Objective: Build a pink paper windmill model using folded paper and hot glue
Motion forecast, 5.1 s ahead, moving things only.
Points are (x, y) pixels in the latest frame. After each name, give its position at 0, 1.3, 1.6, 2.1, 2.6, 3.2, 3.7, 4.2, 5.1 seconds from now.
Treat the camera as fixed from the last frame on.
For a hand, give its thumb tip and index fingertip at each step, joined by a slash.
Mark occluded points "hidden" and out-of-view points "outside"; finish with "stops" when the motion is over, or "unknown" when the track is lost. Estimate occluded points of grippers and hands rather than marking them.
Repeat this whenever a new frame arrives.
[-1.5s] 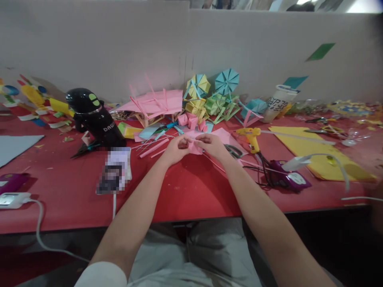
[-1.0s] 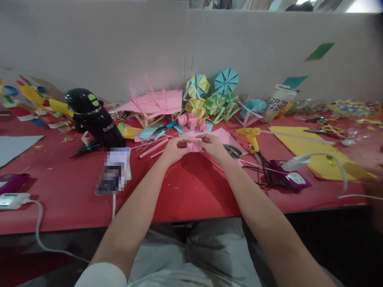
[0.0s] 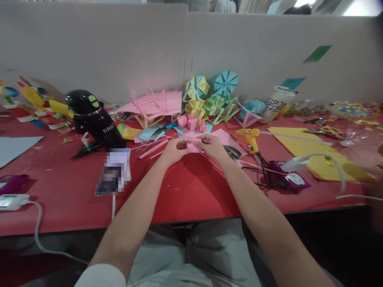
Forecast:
yellow hot glue gun: (251, 137) (251, 137) (251, 135) (240, 124) (225, 135) (219, 139) (212, 142) (210, 143) (209, 144)
left hand: (189, 150)/(194, 143) (188, 150)/(190, 141) (188, 151)/(189, 141) (186, 149)/(187, 141) (185, 149)/(185, 141) (184, 149)/(183, 141) (188, 151)/(186, 142) stops
right hand: (193, 143)/(196, 140) (245, 144)/(258, 139) (242, 143)/(252, 139) (230, 127)/(231, 130) (213, 140)/(216, 142) (210, 146)/(214, 147) (207, 150)/(208, 150) (207, 150)/(208, 151) (206, 151)/(205, 150)

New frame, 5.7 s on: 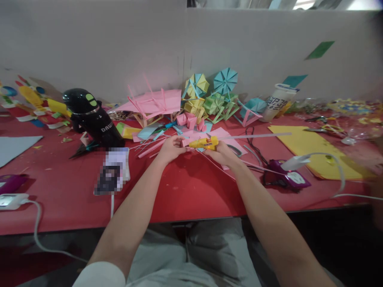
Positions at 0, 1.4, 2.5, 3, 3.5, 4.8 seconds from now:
yellow hot glue gun: (207, 144) (241, 134) stops
folded pink paper piece: (202, 125) (202, 125) (207, 132) (201, 141) (198, 142) hidden
right hand: (205, 151)/(201, 147) (236, 144)/(241, 148) (203, 133)/(209, 130) (199, 140)/(204, 135) (193, 143)/(196, 137) (192, 146)/(195, 140)

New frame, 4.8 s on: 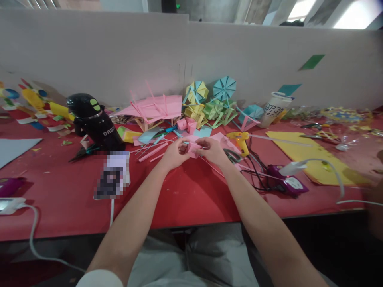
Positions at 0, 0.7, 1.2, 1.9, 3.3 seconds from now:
left hand: (191, 155)/(191, 143) (191, 150)/(191, 146) (185, 151)/(191, 152) (189, 152)/(192, 153) (190, 151)/(192, 149)
right hand: (193, 150)/(196, 144) (195, 148)/(198, 147) (193, 152)/(191, 148) (195, 152)/(193, 152) (194, 151)/(191, 145)

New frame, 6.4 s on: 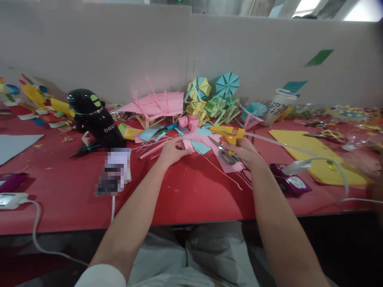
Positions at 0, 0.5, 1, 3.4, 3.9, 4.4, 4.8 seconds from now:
yellow hot glue gun: (230, 133) (221, 143) (219, 144) (243, 137) stops
folded pink paper piece: (193, 124) (193, 124) (193, 124) (193, 124) (193, 124) (193, 123) (204, 130)
right hand: (221, 142)/(221, 142) (212, 150)/(213, 153) (210, 151)/(212, 154) (235, 145)/(240, 143) (212, 143)/(210, 137) (195, 127)/(194, 125) (202, 130)/(203, 125)

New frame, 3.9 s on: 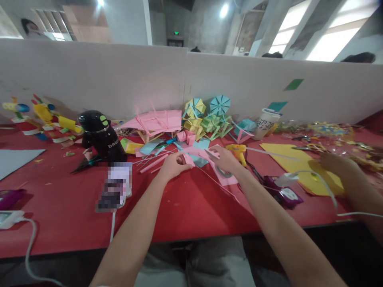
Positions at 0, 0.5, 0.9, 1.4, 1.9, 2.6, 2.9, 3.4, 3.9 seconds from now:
folded pink paper piece: (191, 139) (191, 138) (202, 145) (200, 156) (197, 158) hidden hidden hidden hidden
left hand: (193, 167)/(188, 157) (192, 167)/(187, 156) (189, 165)/(184, 152) (193, 167)/(189, 153) (195, 168)/(191, 153) (195, 169)/(193, 154) (197, 168)/(191, 148) (191, 166)/(191, 150) (194, 167)/(196, 155)
right hand: (210, 157)/(207, 151) (193, 142)/(193, 140) (200, 145)/(201, 140) (196, 157)/(197, 151) (192, 160)/(195, 154) (193, 160)/(195, 153) (192, 160)/(192, 153) (192, 159)/(193, 156) (191, 158)/(192, 156)

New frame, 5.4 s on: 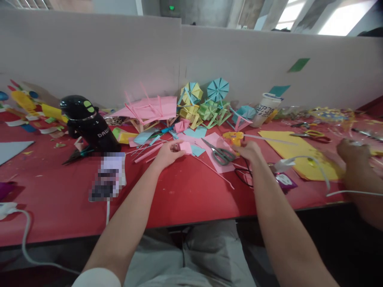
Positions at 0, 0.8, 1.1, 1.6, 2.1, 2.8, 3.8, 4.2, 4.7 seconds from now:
yellow hot glue gun: (235, 138) (208, 141) (205, 142) (205, 143) (206, 145) (233, 138) stops
folded pink paper piece: (179, 127) (179, 127) (179, 127) (179, 127) (179, 127) (179, 127) (179, 127) (189, 132) (194, 142)
right hand: (231, 147)/(236, 148) (203, 151)/(205, 151) (201, 152)/(204, 153) (203, 152)/(204, 154) (201, 154)/(205, 155) (229, 145)/(232, 143) (181, 127)/(177, 127) (193, 133)/(192, 131) (200, 141)/(199, 138)

